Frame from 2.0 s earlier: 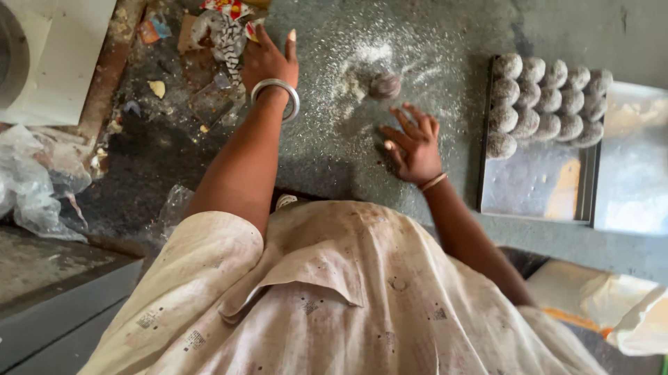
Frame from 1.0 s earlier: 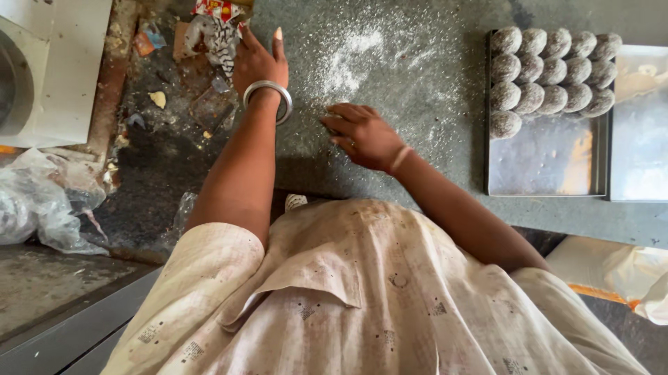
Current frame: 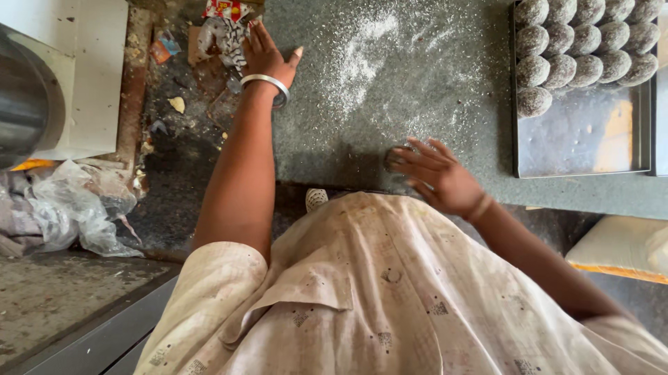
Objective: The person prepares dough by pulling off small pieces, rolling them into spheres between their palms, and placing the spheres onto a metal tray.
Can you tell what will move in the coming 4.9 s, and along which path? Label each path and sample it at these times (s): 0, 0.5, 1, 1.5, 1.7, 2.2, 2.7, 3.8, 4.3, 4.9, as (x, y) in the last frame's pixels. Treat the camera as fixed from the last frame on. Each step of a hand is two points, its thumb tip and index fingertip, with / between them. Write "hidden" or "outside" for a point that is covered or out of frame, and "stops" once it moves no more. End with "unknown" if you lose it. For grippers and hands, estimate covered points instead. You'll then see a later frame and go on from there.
coconut-coated dough ball: (397, 159) (443, 128) (453, 119) (462, 110) (466, 106) (458, 111) (469, 79) (439, 41) (438, 28) (398, 33)
left hand: (300, 53)/(254, 22) (303, 56)/(256, 27) (298, 55)/(250, 26) (301, 56)/(253, 29) (303, 55)/(254, 27) (297, 51)/(248, 26) (298, 52)/(250, 28) (294, 52)/(249, 29) (292, 54)/(249, 34) (289, 59)/(247, 39)
right hand: (409, 183)/(396, 166) (455, 116)/(450, 99) (406, 121)/(403, 103) (426, 136)/(426, 116) (494, 104)/(485, 79) (441, 135)/(453, 99) (425, 143)/(438, 103) (444, 32)/(439, 26) (445, 10)/(448, 8) (395, 30)/(400, 4)

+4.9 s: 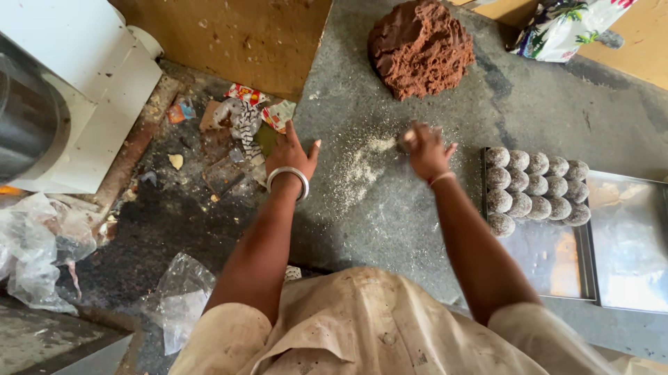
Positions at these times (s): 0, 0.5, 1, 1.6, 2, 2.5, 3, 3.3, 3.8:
coconut-coated dough ball: (408, 140) (402, 135) (394, 126) (362, 149) (370, 151) (366, 152) (374, 156) (345, 203) (341, 185)
right hand: (407, 137)/(412, 119) (409, 133)/(406, 120) (397, 130)/(390, 115) (356, 154)/(357, 126) (384, 191)/(385, 176) (366, 147)/(370, 126) (386, 146)/(382, 137) (339, 243)/(330, 223) (348, 230)/(339, 200)

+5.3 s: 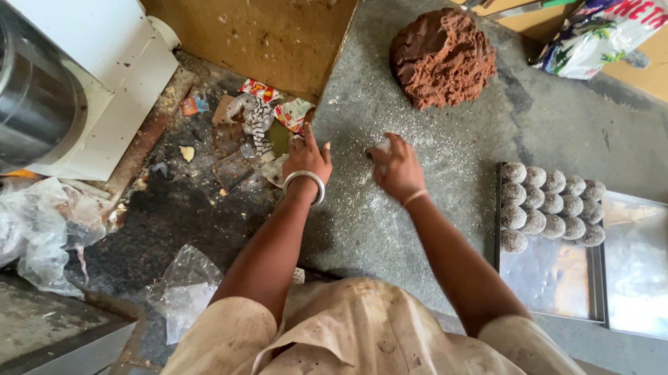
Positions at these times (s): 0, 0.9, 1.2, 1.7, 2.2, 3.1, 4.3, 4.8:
coconut-coated dough ball: (382, 151) (395, 199) (391, 239) (442, 249) (477, 259) hidden hidden (544, 244)
left hand: (328, 146)/(304, 122) (329, 141)/(306, 118) (324, 144)/(304, 122) (329, 139)/(308, 116) (327, 140)/(305, 117) (326, 143)/(304, 118) (331, 133)/(308, 112) (305, 149)/(280, 129)
right hand: (374, 160)/(374, 149) (421, 187)/(421, 182) (384, 242)/(382, 233) (429, 258)/(444, 232) (469, 256)/(474, 243) (556, 255)/(532, 239) (486, 111)/(487, 103) (619, 42)/(628, 40)

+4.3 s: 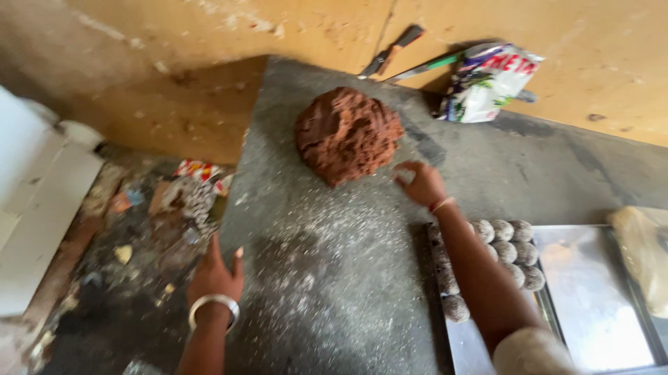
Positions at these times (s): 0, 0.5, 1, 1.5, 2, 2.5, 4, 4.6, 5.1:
white and purple coconut powder packet: (486, 83) (486, 83) (467, 105) (359, 329) (355, 372) (369, 345) (395, 356) (393, 337) (395, 325)
left hand: (238, 252)/(209, 234) (224, 261)/(192, 245) (230, 251)/(203, 238) (250, 249)/(220, 237) (246, 262)/(211, 244) (249, 261)/(211, 243) (239, 266)/(203, 249) stops
right hand: (397, 181)/(396, 172) (500, 86)/(507, 82) (500, 110)/(501, 111) (385, 362)/(406, 322) outside outside/(416, 355) outside/(449, 350) outside/(447, 347) (436, 361)/(440, 349)

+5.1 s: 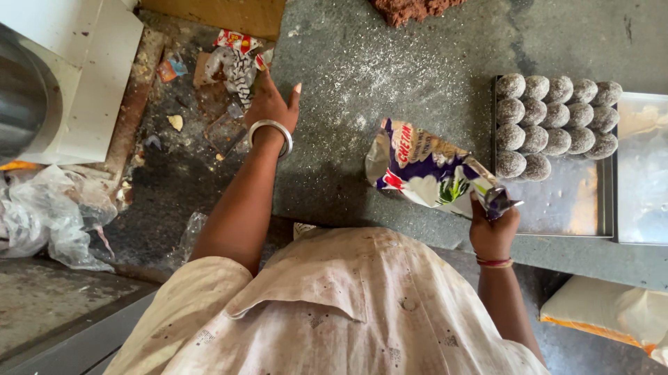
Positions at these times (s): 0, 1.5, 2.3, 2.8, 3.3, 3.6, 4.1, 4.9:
white and purple coconut powder packet: (436, 172) (478, 179) (475, 176) (472, 176) (467, 178) (481, 174) (517, 177) (541, 109)
left hand: (297, 87)/(261, 68) (299, 89)/(263, 68) (299, 92)/(264, 72) (299, 90)/(263, 70) (299, 88)/(262, 68) (298, 89)/(262, 68) (299, 94)/(261, 73) (307, 90)/(274, 75)
right hand: (475, 196)/(481, 188) (513, 200)/(520, 191) (514, 195)/(520, 186) (511, 195)/(521, 185) (508, 198)/(513, 190) (515, 197)/(523, 187) (539, 209)/(560, 189) (521, 136)/(498, 118)

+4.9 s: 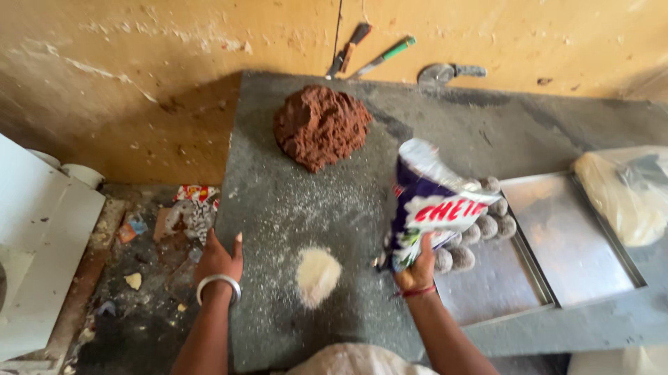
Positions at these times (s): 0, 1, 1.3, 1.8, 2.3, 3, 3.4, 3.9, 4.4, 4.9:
white and purple coconut powder packet: (433, 208) (409, 72) stops
small brown dough piece: hidden hidden hidden hidden hidden (340, 166) (357, 152) (360, 155) (363, 175) (357, 159)
right hand: (429, 230)/(408, 219) (338, 197)/(336, 198) (333, 139)/(339, 122) (316, 134)/(318, 119) (331, 166)/(330, 155) (339, 171)/(328, 158) (368, 143)/(364, 142) (370, 126)/(358, 139) (373, 162)/(364, 158) (364, 143)/(352, 138)

